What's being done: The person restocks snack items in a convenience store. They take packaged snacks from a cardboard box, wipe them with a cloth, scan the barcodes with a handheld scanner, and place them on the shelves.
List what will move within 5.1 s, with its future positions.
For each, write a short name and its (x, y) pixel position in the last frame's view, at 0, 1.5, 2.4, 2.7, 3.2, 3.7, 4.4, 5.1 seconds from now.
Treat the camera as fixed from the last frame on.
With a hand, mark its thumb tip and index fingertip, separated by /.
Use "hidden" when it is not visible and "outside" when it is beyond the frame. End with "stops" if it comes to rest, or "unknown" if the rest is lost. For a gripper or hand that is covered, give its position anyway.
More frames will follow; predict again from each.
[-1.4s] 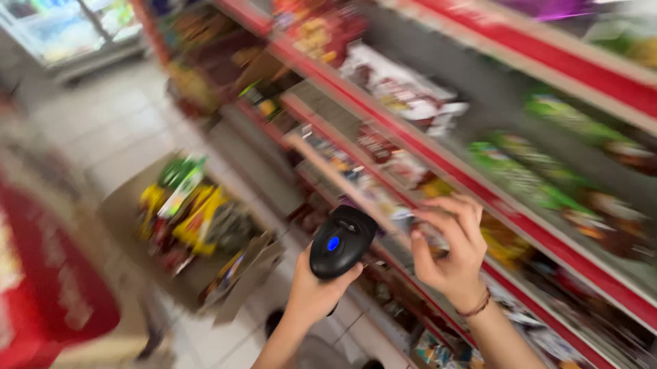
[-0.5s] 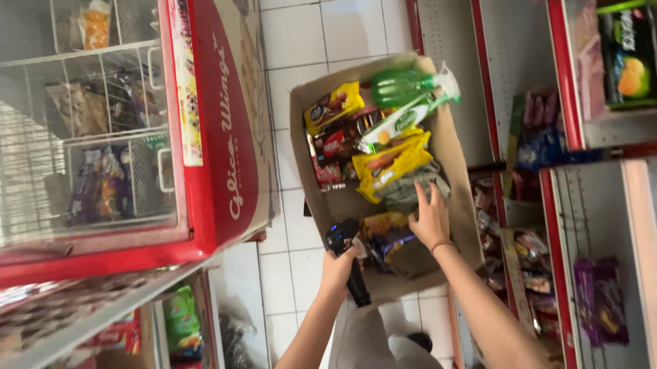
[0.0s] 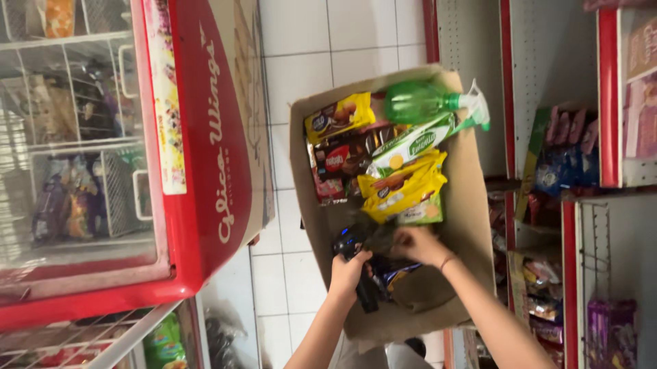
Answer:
black handheld barcode scanner: (351, 252) (344, 256) outside outside outside outside outside outside
yellow Ozlo cookie pack: hidden (375, 228) outside outside outside outside outside outside
left hand: (370, 252)/(366, 252) (361, 262)/(359, 260) outside outside outside outside outside outside
right hand: (394, 251)/(396, 242) (377, 230)/(382, 224) outside outside outside outside outside outside

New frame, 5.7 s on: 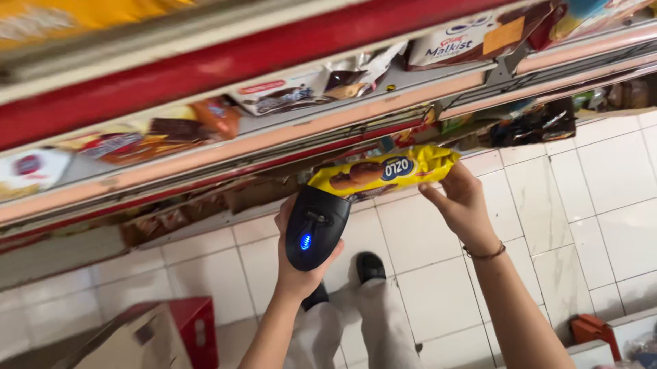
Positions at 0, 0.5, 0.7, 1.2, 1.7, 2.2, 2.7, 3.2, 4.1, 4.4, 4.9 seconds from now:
black handheld barcode scanner: (315, 228) (333, 175) (319, 164) (289, 156) (277, 160) (291, 143) (315, 163) (319, 279) outside outside outside
yellow Ozlo cookie pack: (382, 172) (428, 86) (402, 83) (371, 83) (350, 77) hidden hidden hidden hidden hidden hidden
yellow snack pack with red logo: outside outside outside outside outside outside outside outside outside outside (99, 366)
left hand: (340, 243)/(304, 200) (367, 172)/(314, 101) (362, 167)/(267, 98) (320, 157)/(254, 111) (314, 171)/(289, 122) (326, 148)/(267, 104) (343, 172)/(315, 144) (347, 286)/(335, 281) outside outside outside
right hand: (421, 189)/(425, 161) (487, 107)/(534, 55) (470, 89)/(509, 51) (430, 86)/(474, 73) (415, 72)/(434, 57) (398, 73)/(409, 67) (378, 118)/(388, 102) (365, 235)/(369, 222) outside outside (130, 341)/(115, 348)

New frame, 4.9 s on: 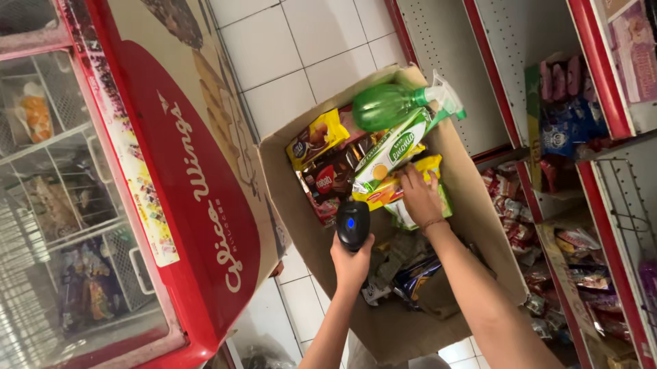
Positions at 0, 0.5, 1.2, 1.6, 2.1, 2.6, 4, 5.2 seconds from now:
black handheld barcode scanner: (352, 224) (355, 228) (357, 233) (357, 235) (359, 243) outside outside hidden
green Gery Malkist cracker pack: (411, 210) (411, 210) (411, 210) (411, 210) (444, 248) outside hidden hidden
yellow snack pack with red logo: (400, 183) (414, 218) (408, 205) (400, 216) (382, 227) (382, 227) hidden hidden
left hand: (370, 235)/(356, 226) (374, 240)/(365, 239) (371, 242)/(365, 253) (371, 246)/(361, 253) (372, 256)/(370, 255) outside outside unknown
right hand: (409, 190)/(400, 173) (419, 226)/(414, 220) (410, 217)/(406, 210) (417, 240)/(409, 228) (430, 253)/(416, 233) outside outside unknown

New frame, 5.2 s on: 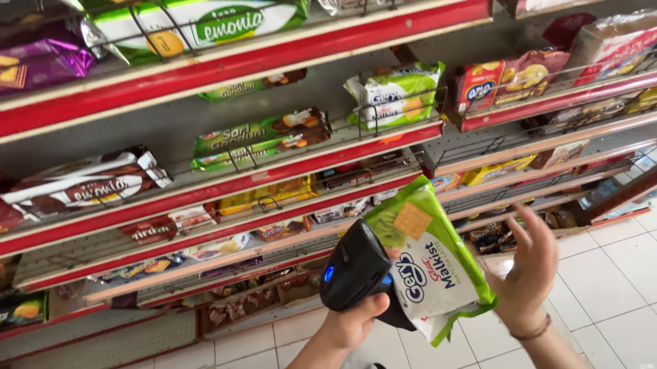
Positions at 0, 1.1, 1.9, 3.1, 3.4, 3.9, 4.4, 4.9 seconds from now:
black handheld barcode scanner: (359, 272) (367, 204) (386, 149) (381, 133) (379, 143) (378, 137) (385, 145) (386, 160)
green Gery Malkist cracker pack: (429, 261) (392, 121) (406, 71) (402, 67) (401, 71) (406, 65) (397, 58) (397, 58)
left hand: (384, 302)/(391, 253) (369, 227)/(369, 173) (398, 168)/(383, 120) (390, 154)/(381, 124) (388, 164)/(379, 129) (396, 156)/(383, 128) (394, 164)/(387, 139) (396, 175)/(384, 143)
right hand: (470, 259)/(527, 225) (407, 165)/(422, 139) (428, 106)/(432, 90) (423, 107)/(431, 93) (424, 110)/(431, 99) (423, 104)/(429, 105) (415, 115)/(427, 82) (411, 134)/(416, 102)

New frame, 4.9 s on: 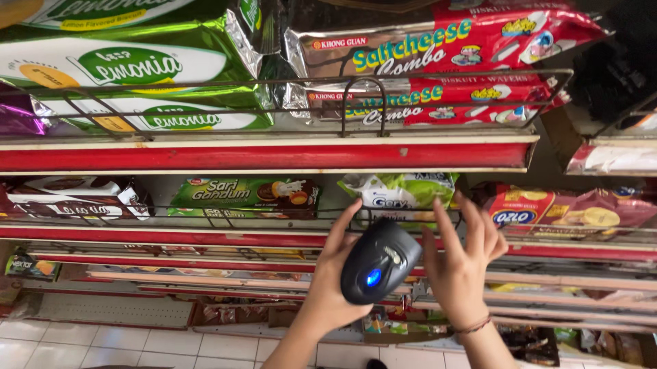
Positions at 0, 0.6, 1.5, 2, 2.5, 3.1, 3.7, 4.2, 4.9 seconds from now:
black handheld barcode scanner: (379, 261) (388, 277) (286, 342) outside outside outside outside outside outside
green Gery Malkist cracker pack: hidden outside outside outside outside outside outside (130, 365) outside
folded brown cloth: hidden hidden hidden hidden outside outside outside outside (210, 347)
left hand: (385, 283)/(382, 242) (400, 297)/(378, 243) (308, 350)/(291, 334) outside outside outside outside outside (213, 355)/(206, 355)
right hand: (426, 232)/(438, 204) (416, 264)/(447, 211) (316, 315)/(311, 290) outside outside (181, 353)/(180, 347) (191, 340)/(196, 333) (182, 358)/(188, 342) (126, 360)/(118, 338)

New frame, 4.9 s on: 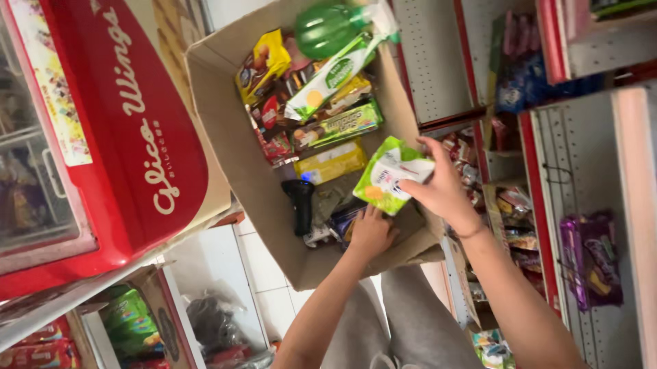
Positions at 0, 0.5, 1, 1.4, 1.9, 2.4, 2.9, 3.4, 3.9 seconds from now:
green Gery Malkist cracker pack: (393, 175) (473, 298) outside outside outside hidden outside outside outside
folded brown cloth: (404, 225) (385, 214) outside outside outside outside (388, 334) (350, 356) (405, 336)
left hand: (397, 234)/(392, 221) (381, 226)/(377, 216) outside outside outside outside outside/(401, 306) outside/(368, 335) outside/(398, 323)
right hand: (400, 183)/(418, 137) (491, 243)/(455, 223) outside/(496, 327) outside outside outside/(636, 358) (510, 317)/(460, 282) (400, 329)/(438, 277) (485, 337)/(478, 277)

